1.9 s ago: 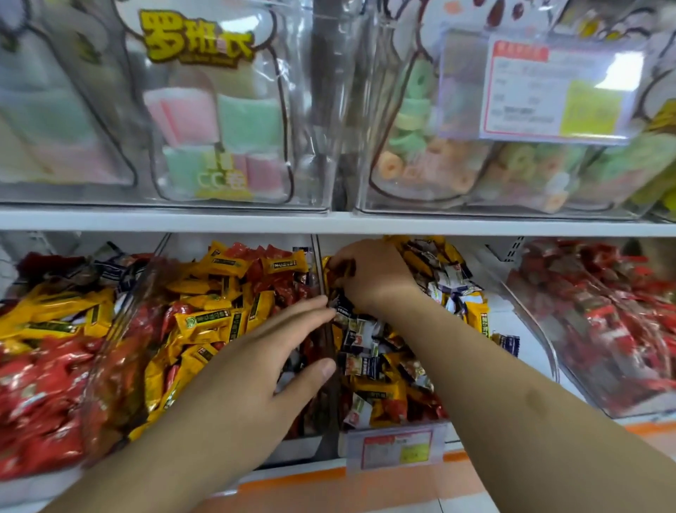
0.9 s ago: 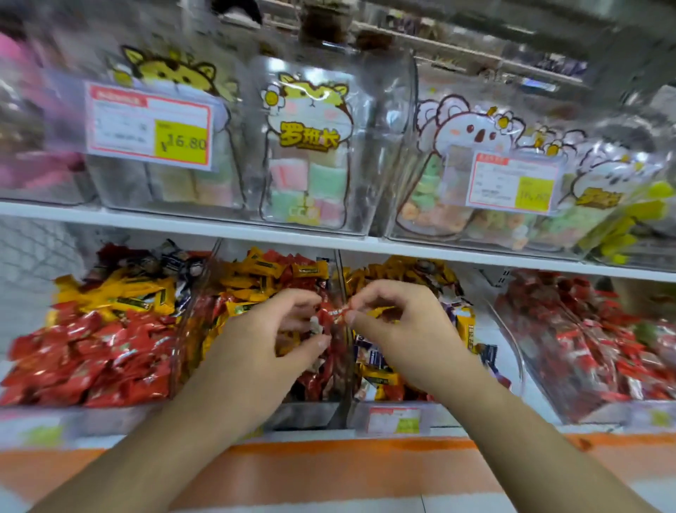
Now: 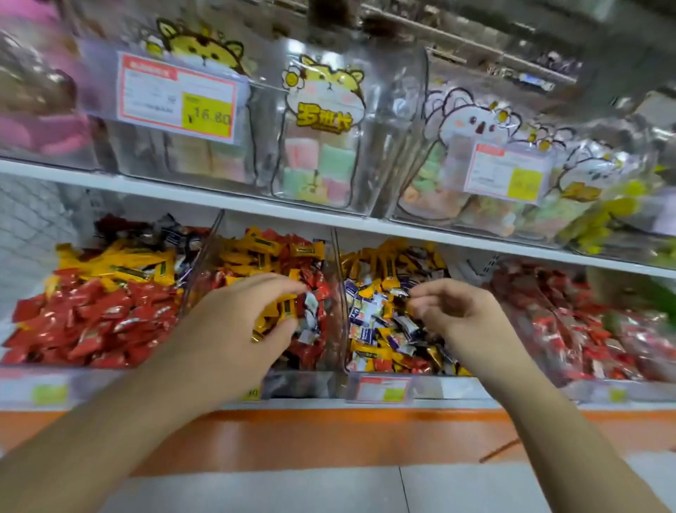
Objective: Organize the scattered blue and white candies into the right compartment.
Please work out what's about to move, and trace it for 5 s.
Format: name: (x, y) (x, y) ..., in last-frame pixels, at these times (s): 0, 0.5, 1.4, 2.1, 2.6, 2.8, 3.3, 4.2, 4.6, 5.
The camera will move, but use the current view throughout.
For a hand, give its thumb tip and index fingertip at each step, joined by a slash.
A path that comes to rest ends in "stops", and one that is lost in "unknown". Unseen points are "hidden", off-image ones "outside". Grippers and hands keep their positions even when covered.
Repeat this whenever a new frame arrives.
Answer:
red wrapped candy: (382, 365) (384, 365) (168, 273) hidden hidden hidden hidden hidden hidden hidden
red wrapped candy: (419, 366) (419, 366) (419, 366) (419, 366) (418, 365) (418, 365) (422, 338) (363, 341) (358, 334) (226, 295)
red wrapped candy: hidden hidden hidden hidden hidden hidden (429, 371) (425, 372) (394, 339) hidden
left hand: (300, 314)/(313, 278) (364, 339)/(375, 302) (178, 278)/(177, 266) (359, 340)/(372, 306) (367, 351)/(380, 319) (364, 354)/(380, 324) (365, 350)/(379, 317) (369, 354)/(372, 338) (363, 345)/(361, 331) (235, 310)/(225, 293)
right hand: (422, 308)/(413, 302) (392, 362)/(387, 358) (314, 307)/(306, 305) (439, 360)/(425, 360) (427, 373)/(415, 363) (429, 374)/(419, 366) (426, 349)/(430, 338) (433, 369)/(428, 368) (407, 332)/(407, 336) (259, 298)/(247, 292)

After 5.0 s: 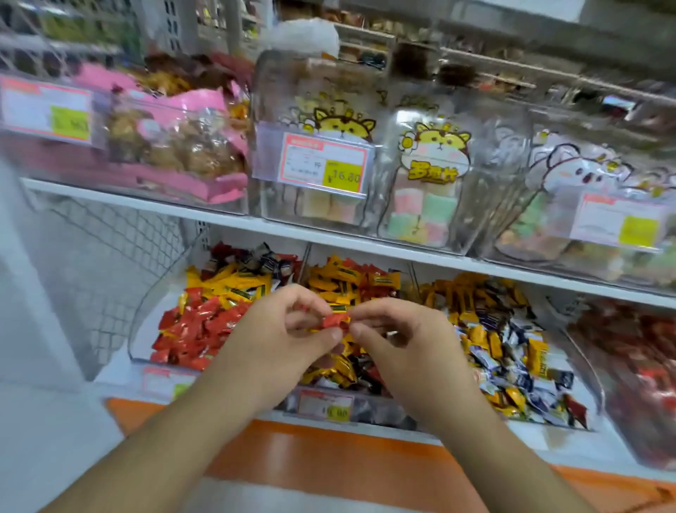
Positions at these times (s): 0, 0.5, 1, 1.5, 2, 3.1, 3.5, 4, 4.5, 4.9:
red wrapped candy: hidden hidden hidden hidden hidden hidden hidden (428, 391) (428, 393) (442, 370)
left hand: (336, 333)/(328, 318) (290, 326)/(289, 286) (459, 378)/(467, 332) (454, 389)/(463, 357) (453, 388)/(463, 361) (322, 321)/(330, 292) (433, 372)/(446, 333) (432, 376)/(447, 343) (428, 378)/(444, 344) (420, 369)/(433, 351)
right hand: (356, 324)/(348, 318) (424, 320)/(408, 316) (504, 392)/(492, 398) (493, 406)/(477, 398) (509, 392)/(506, 399) (452, 367)/(437, 367) (454, 395)/(453, 389) (428, 390)/(418, 376) (430, 390)/(424, 385) (448, 371)/(451, 368)

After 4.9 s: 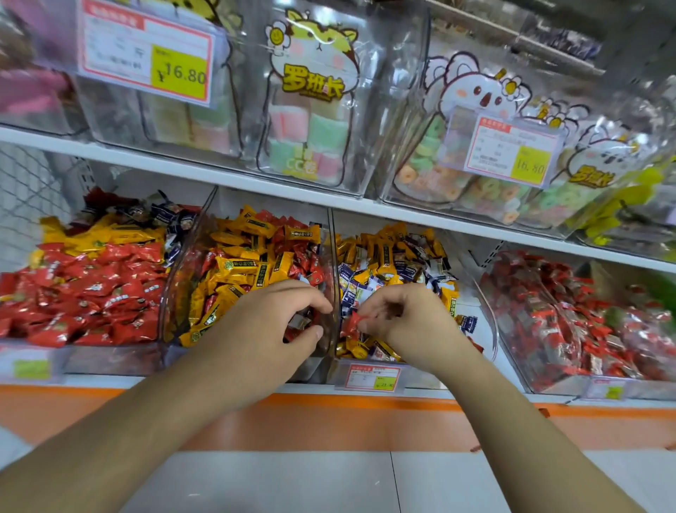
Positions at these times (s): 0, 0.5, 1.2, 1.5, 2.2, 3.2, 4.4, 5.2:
red wrapped candy: (352, 324) (218, 282) hidden hidden hidden hidden hidden hidden
red wrapped candy: (475, 346) (475, 346) (475, 346) (475, 346) (436, 319) hidden hidden hidden
blue and white candy: hidden hidden hidden hidden hidden hidden (426, 317) (311, 282)
left hand: (322, 324)/(336, 304) (225, 292)/(220, 279) (317, 315)/(331, 287) (391, 339)/(407, 306) (387, 335)/(392, 308) (198, 281)/(216, 248) (344, 331)/(355, 278) (245, 291)/(258, 260)
right hand: (359, 325)/(361, 321) (292, 311)/(283, 289) (459, 303)/(449, 296) (480, 347)/(475, 340) (449, 322)/(451, 328) (367, 283)/(351, 270) (416, 323)/(422, 314) (299, 286)/(300, 261)

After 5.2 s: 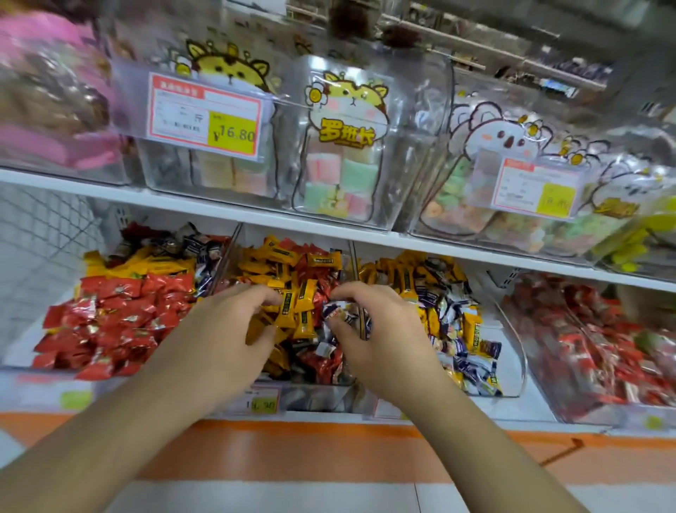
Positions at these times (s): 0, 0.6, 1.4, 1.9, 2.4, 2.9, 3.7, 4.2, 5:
blue and white candy: hidden (459, 309) (467, 304) (369, 307) (293, 290) hidden hidden hidden hidden
blue and white candy: hidden hidden hidden hidden hidden hidden (437, 269) (459, 283) hidden
left hand: (277, 323)/(289, 291) (360, 340)/(376, 294) (369, 348)/(387, 317) (355, 316)/(353, 284) (289, 293)/(285, 282) (338, 325)/(351, 293) (379, 338)/(382, 288) (374, 336)/(381, 290) (333, 326)/(351, 295)
right hand: (329, 317)/(329, 292) (447, 313)/(452, 276) (457, 304)/(453, 295) (363, 314)/(361, 296) (323, 298)/(318, 261) (390, 308)/(384, 280) (431, 274)/(421, 266) (452, 292)/(452, 277) (391, 309)/(384, 288)

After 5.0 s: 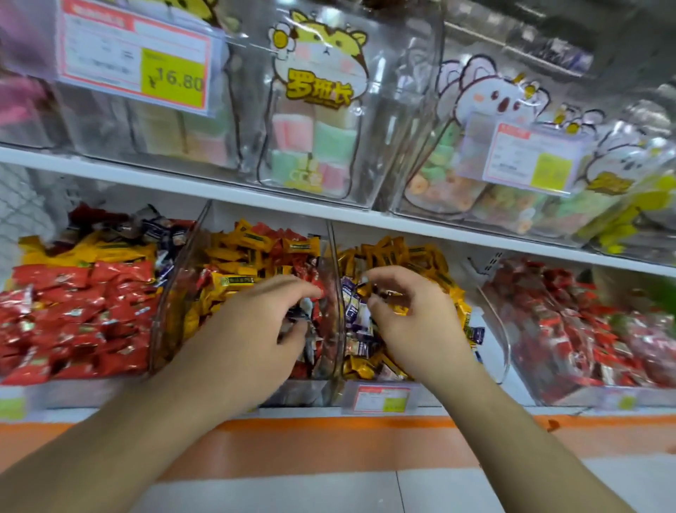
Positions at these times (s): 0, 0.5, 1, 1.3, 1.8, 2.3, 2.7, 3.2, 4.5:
blue and white candy: hidden hidden (409, 277) (331, 305) hidden hidden hidden hidden hidden
blue and white candy: hidden hidden hidden hidden hidden (401, 303) (399, 294) (386, 278) hidden
left hand: (310, 316)/(330, 282) (355, 322)/(359, 267) (345, 307)/(349, 278) (317, 303)/(324, 289) (330, 317)/(334, 270) (348, 334)/(348, 281) (343, 328)/(348, 292) (317, 311)/(330, 282) (349, 335)/(352, 278)
right hand: (374, 296)/(366, 274) (426, 265)/(415, 263) (410, 280)/(410, 272) (328, 316)/(329, 289) (369, 300)/(384, 259) (392, 310)/(384, 298) (403, 293)/(398, 289) (390, 279)/(392, 269) (345, 297)/(343, 268)

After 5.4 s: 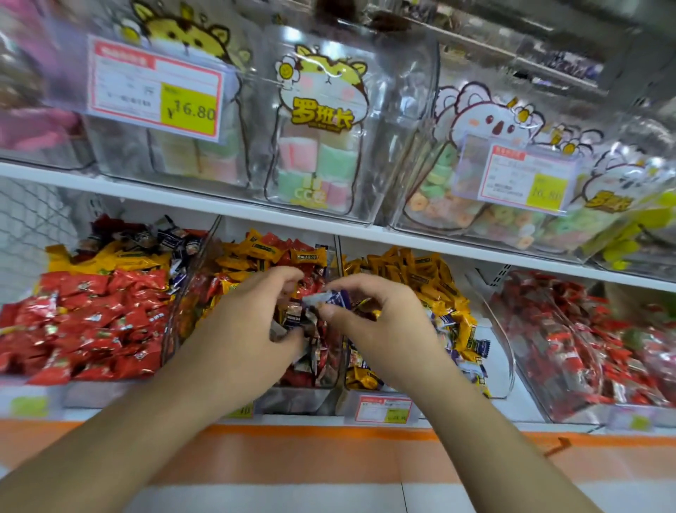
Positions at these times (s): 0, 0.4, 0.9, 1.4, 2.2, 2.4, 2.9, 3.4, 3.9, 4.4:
blue and white candy: hidden hidden hidden hidden hidden (358, 306) (333, 282) hidden hidden hidden
left hand: (304, 326)/(307, 265) (328, 324)/(333, 271) (350, 344)/(355, 286) (346, 348)/(354, 296) (330, 336)/(344, 280) (341, 351)/(355, 298) (301, 311)/(308, 269) (357, 345)/(362, 283) (354, 341)/(364, 282) (346, 339)/(357, 284)
right hand: (323, 304)/(325, 288) (387, 287)/(382, 275) (373, 294)/(374, 290) (378, 315)/(381, 308) (352, 303)/(346, 283) (345, 308)/(341, 298) (351, 283)/(349, 271) (369, 280)/(361, 259) (371, 282)/(368, 262) (394, 282)/(383, 270)

